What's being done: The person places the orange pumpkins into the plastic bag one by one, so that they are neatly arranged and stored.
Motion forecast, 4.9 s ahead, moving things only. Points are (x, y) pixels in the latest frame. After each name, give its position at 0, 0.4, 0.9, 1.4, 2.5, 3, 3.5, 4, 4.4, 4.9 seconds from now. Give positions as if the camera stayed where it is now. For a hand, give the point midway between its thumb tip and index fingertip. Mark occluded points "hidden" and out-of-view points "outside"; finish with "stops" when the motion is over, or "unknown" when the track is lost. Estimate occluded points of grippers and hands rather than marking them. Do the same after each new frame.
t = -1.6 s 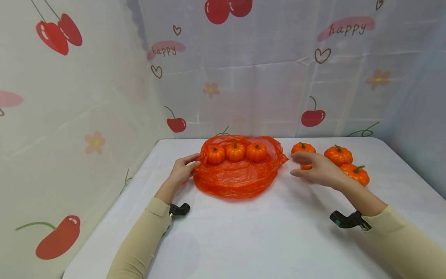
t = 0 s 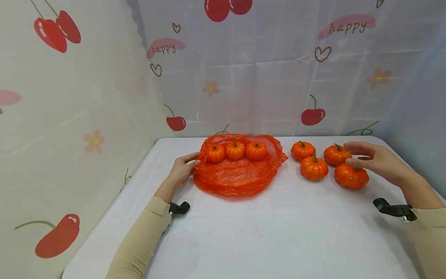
small orange pumpkin: (351, 176) (351, 176) (350, 175) (351, 175) (336, 162) (322, 159) (306, 157) (285, 153) (275, 148) (258, 151)
right hand: (346, 154) (348, 162) (347, 171) (347, 173) (332, 158) (317, 155) (301, 154) (282, 151) (272, 147) (256, 151)

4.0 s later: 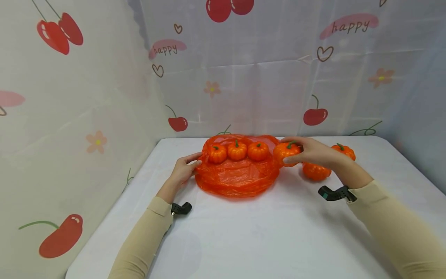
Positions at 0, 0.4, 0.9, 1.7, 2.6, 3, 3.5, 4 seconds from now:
small orange pumpkin: (287, 153) (278, 149) (260, 152) (239, 155) (221, 162) (219, 164) stops
right hand: (284, 151) (274, 147) (258, 152) (240, 157) (224, 160) (223, 161) (224, 162) (231, 158)

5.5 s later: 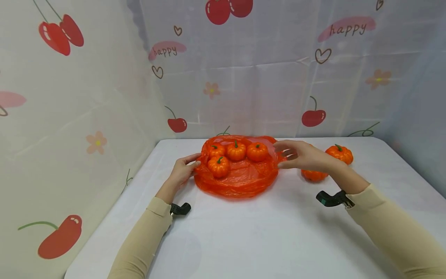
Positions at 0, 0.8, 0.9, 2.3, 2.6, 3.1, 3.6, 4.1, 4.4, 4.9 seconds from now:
small orange pumpkin: (314, 174) (314, 174) (314, 174) (313, 170) (313, 170) (312, 169) (306, 161) (295, 158) (289, 157) (275, 153)
right hand: (277, 157) (305, 153) (308, 153) (313, 168) (314, 170) (314, 168) (309, 159) (297, 155) (290, 153) (276, 150)

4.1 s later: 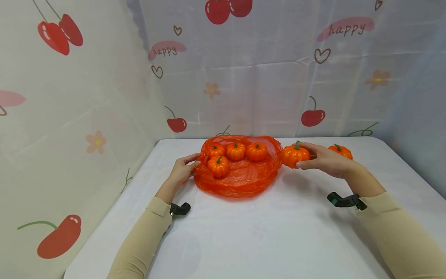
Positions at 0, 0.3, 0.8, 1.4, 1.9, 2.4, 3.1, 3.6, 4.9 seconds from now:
small orange pumpkin: (295, 157) (288, 155) (274, 151) (257, 150) (246, 153) (239, 160) (239, 165) stops
right hand: (297, 155) (290, 153) (276, 149) (259, 148) (248, 154) (242, 158) (242, 162) (244, 163) (281, 152)

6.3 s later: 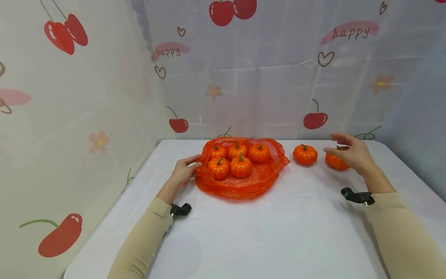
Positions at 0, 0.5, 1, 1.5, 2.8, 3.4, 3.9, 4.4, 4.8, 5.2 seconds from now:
small orange pumpkin: (337, 161) (337, 161) (339, 159) (340, 159) (333, 146) (319, 148) (299, 152) (284, 155) (273, 158) (263, 163)
right hand: (330, 141) (341, 142) (341, 152) (341, 155) (334, 143) (318, 146) (299, 150) (282, 155) (272, 156) (264, 160)

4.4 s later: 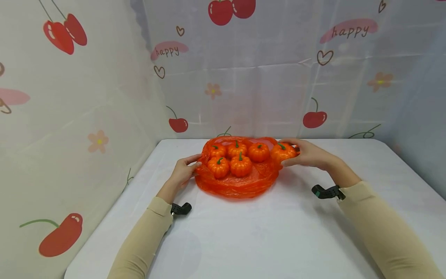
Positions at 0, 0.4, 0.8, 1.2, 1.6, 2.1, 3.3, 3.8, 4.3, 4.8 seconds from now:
small orange pumpkin: (284, 154) (273, 157) (263, 162) stops
right hand: (282, 154) (271, 155) (264, 159) (264, 160) (265, 161) (265, 159) (296, 141) (303, 144) (306, 149) (307, 149)

